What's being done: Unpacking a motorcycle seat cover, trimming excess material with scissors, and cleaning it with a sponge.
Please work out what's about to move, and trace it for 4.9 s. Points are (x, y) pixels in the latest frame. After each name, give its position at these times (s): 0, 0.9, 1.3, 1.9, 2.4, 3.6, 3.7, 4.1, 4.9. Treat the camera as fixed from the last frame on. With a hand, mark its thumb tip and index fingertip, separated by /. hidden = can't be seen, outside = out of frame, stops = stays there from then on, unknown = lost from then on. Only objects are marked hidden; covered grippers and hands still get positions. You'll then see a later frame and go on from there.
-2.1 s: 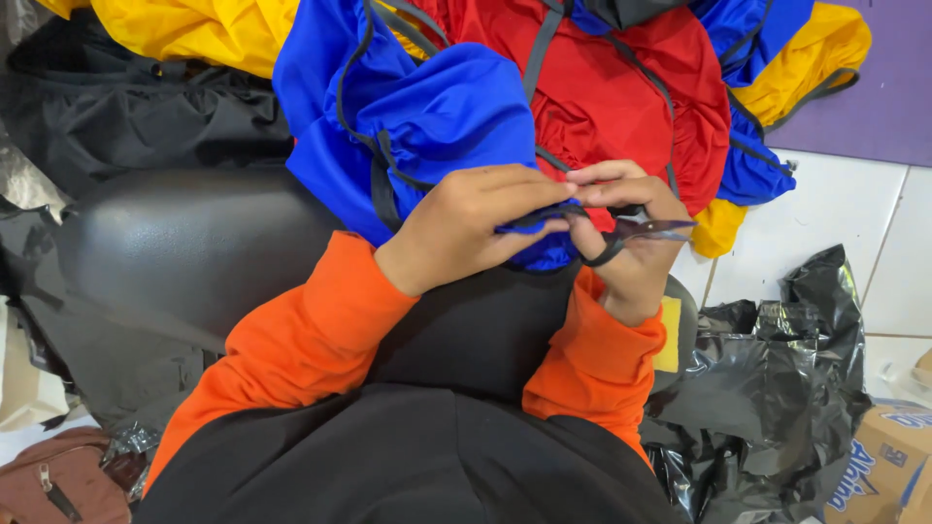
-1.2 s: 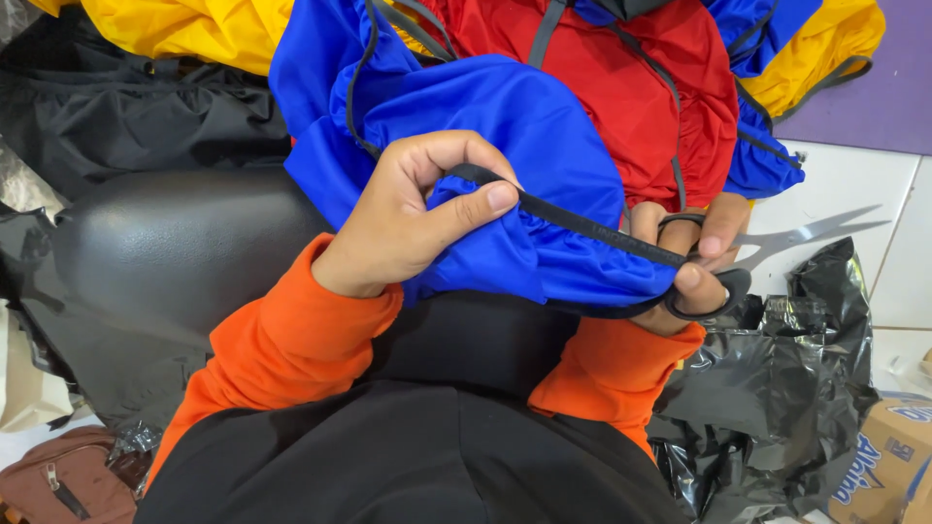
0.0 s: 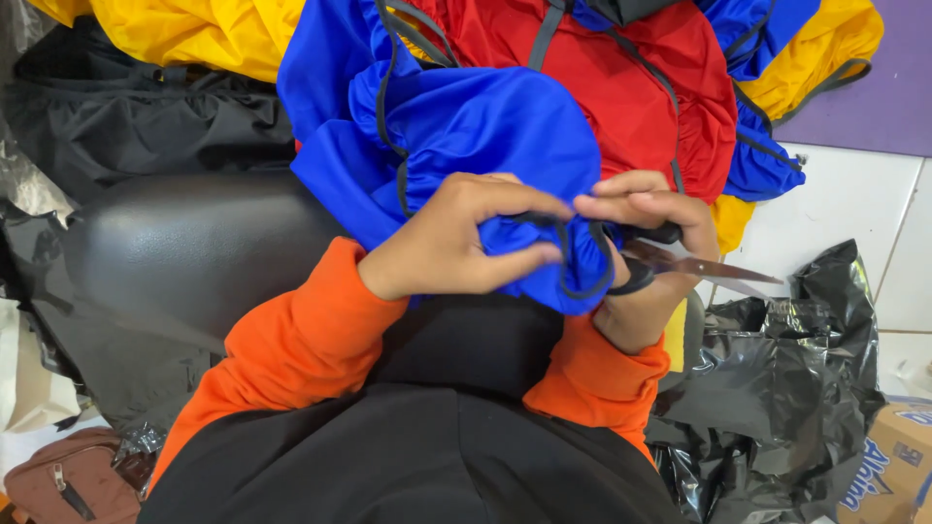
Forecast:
blue fabric seat cover: (459, 153) (446, 169) (460, 170) (462, 180) (482, 189) (430, 113) stops
black-handled scissors: (670, 261) (694, 218) (716, 232) (721, 240) (749, 295) (545, 253) (543, 251) stops
left hand: (558, 255)/(574, 216) (327, 62)/(401, 59) (334, 61)/(399, 69) (336, 56)/(366, 47) (568, 391)/(561, 332) (484, 215)/(486, 209) stops
right hand: (594, 248)/(639, 211) (622, 217)/(645, 173) (645, 243)/(671, 193) (649, 243)/(683, 191) (678, 258)/(731, 218) (532, 255)/(552, 251) (538, 254)/(547, 247) (537, 250)/(537, 228) (524, 256)/(536, 237)

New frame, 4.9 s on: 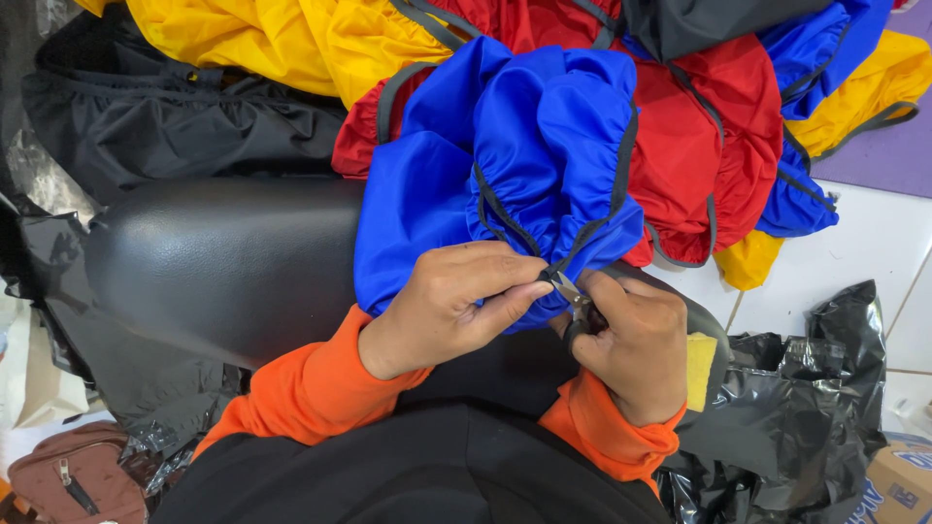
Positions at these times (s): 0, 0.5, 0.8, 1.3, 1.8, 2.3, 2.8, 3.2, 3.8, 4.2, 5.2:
black-handled scissors: (578, 303) (578, 304) (573, 301) (571, 298) (567, 291) (582, 299) (569, 303) (566, 301) (561, 298) (568, 302) (587, 355)
left hand: (543, 284)/(554, 280) (540, 284)/(558, 272) (532, 277)/(553, 264) (531, 271)/(553, 261) (533, 262)/(544, 253) (541, 281)/(551, 276) (548, 289)/(560, 286) (549, 289)/(557, 282) (545, 282)/(553, 273) (549, 286)/(561, 286) (549, 291)/(564, 292)
right hand: (564, 306)/(579, 289) (548, 314)/(575, 293) (544, 308)/(571, 286) (538, 310)/(564, 294) (547, 297)/(568, 283) (530, 322)/(569, 294) (540, 316)/(571, 296) (537, 315)/(570, 297) (534, 316)/(564, 298) (548, 317)/(570, 303) (547, 396)/(552, 365)

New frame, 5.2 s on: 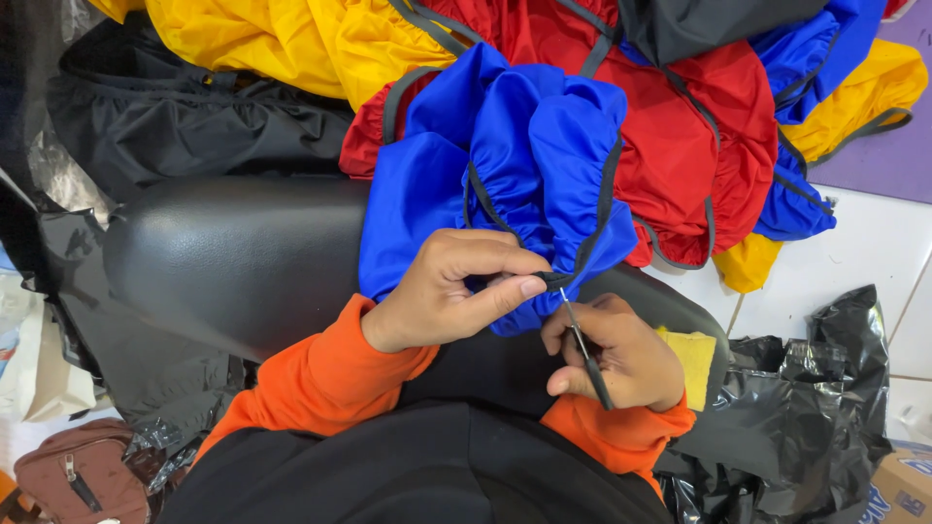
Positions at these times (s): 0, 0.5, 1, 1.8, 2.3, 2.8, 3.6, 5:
blue fabric seat cover: (495, 182) (495, 175) (492, 175) (496, 174) (499, 171) (499, 172) (492, 189) outside
black-handled scissors: (582, 346) (579, 310) (575, 300) (569, 292) (568, 293) (567, 293) (573, 300) outside
left hand: (545, 278)/(558, 279) (546, 282)/(549, 268) (545, 272)/(543, 261) (544, 260)/(549, 256) (546, 262)/(550, 258) (542, 259)/(549, 254) (543, 279)/(550, 275) (172, 507)/(157, 492)
right hand: (544, 386)/(549, 357) (531, 328)/(584, 319) (551, 307)/(590, 318) (537, 307)/(575, 300) (532, 310)/(572, 300) (539, 307)/(574, 296) (542, 305)/(566, 305) outside

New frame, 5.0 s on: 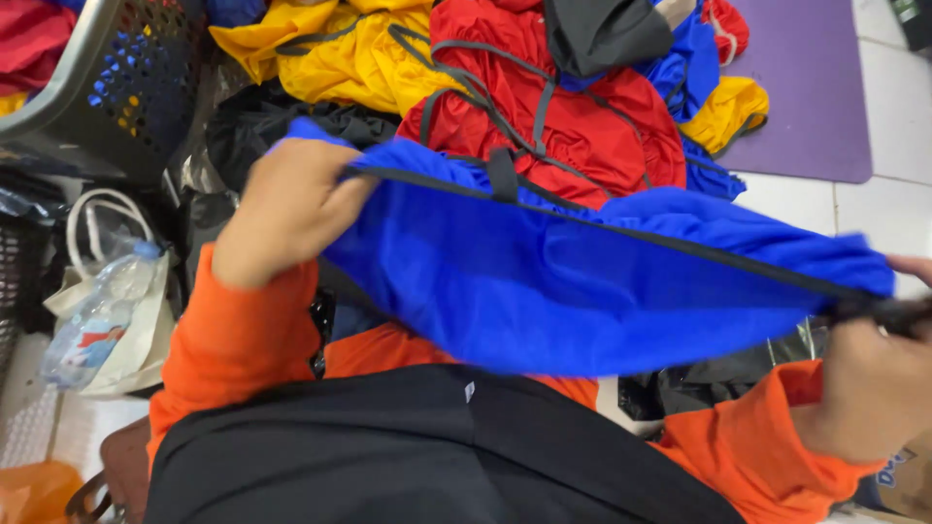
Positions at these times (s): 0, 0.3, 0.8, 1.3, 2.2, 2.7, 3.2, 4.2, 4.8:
blue fabric seat cover: (568, 269) (550, 274) (535, 279) (509, 257) (499, 258) (463, 253) (481, 246) (521, 223) (499, 204)
black-handled scissors: (896, 311) (845, 293) (812, 374) (760, 288) (814, 336) (738, 330) (717, 329) (716, 359) (551, 273)
left hand: (379, 180)/(361, 195) (377, 289)/(399, 249) (306, 173)/(310, 169) (318, 126)/(340, 90) (242, 148)/(263, 123) (224, 253)/(244, 122) (260, 209)/(283, 134) (536, 258)/(552, 244) (564, 268)/(549, 266)
right hand: (868, 310)/(881, 281) (818, 316)/(823, 287) (782, 380)/(792, 332) (746, 302)/(762, 279) (803, 338)/(798, 316) (750, 350)/(747, 283) (714, 351)/(730, 289) (706, 371)/(733, 356) (549, 291)/(567, 282)

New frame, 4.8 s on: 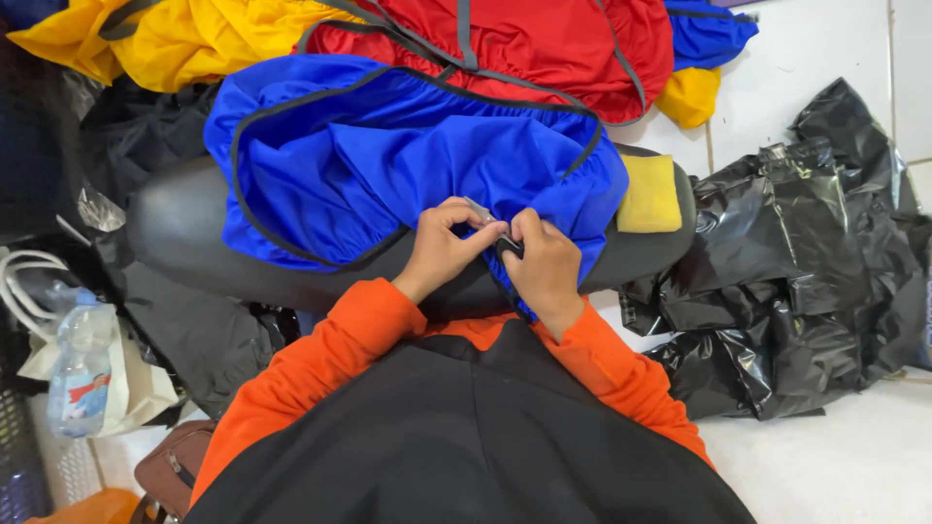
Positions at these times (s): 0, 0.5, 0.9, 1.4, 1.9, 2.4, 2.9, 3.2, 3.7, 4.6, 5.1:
blue fabric seat cover: (422, 167) (422, 167) (421, 164) (412, 174) (423, 177) (405, 150) (417, 284) (404, 272) (348, 247) (396, 279) (395, 291)
black-handled scissors: (498, 233) (495, 224) (353, 282) (273, 327) hidden hidden hidden hidden hidden hidden hidden
left hand: (507, 228)/(491, 228) (490, 211)/(479, 217) (351, 265)/(345, 271) (290, 324)/(279, 339) (365, 174)/(390, 147) (120, 157)/(243, 73) (55, 309)/(162, 257) (257, 371)/(200, 314) (106, 256)/(112, 256) (222, 376)/(206, 416) (152, 348)/(154, 292)
right hand: (507, 246)/(520, 237) (537, 241)/(537, 223) (606, 164)/(596, 124) (538, 291)/(535, 253) (498, 194)/(553, 133) (464, 358)/(464, 349) (483, 338)/(458, 332) (394, 258)/(382, 258) (430, 183)/(423, 174) (501, 154)/(464, 130) (583, 211)/(573, 209)

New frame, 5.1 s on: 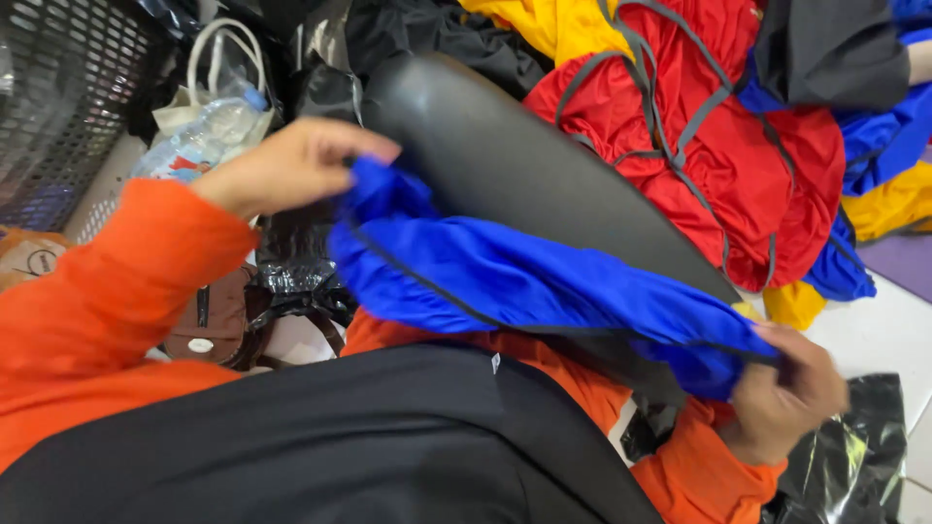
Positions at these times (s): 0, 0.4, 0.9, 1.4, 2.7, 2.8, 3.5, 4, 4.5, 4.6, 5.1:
blue fabric seat cover: (539, 284) (542, 192) (544, 171) (518, 175) (568, 218) (575, 218) (611, 224) (634, 245) (554, 214) (551, 218) (574, 220)
yellow sponge: (746, 313) (746, 313) (746, 313) (746, 313) (746, 313) (746, 313) (800, 473) outside stops
left hand: (347, 185)/(388, 146) (394, 55)/outside (380, 73)/(431, 39) (421, 74)/(439, 58) (547, 204)/(555, 173) (591, 271)/(615, 251) (671, 351)/(731, 343) (694, 370)/(766, 375) (772, 360)/(767, 352) (766, 353)/(756, 347) (740, 318)/(773, 302)
right hand: (767, 338)/(764, 332) (634, 362)/(640, 335) (575, 244)/(592, 194) (541, 310)/(580, 211) (636, 332)/(653, 308) (656, 342)/(667, 325) (715, 470)/(751, 448) (746, 408)/(770, 414) (707, 394)/(732, 388) (706, 388)/(729, 382) (694, 408)/(701, 398)

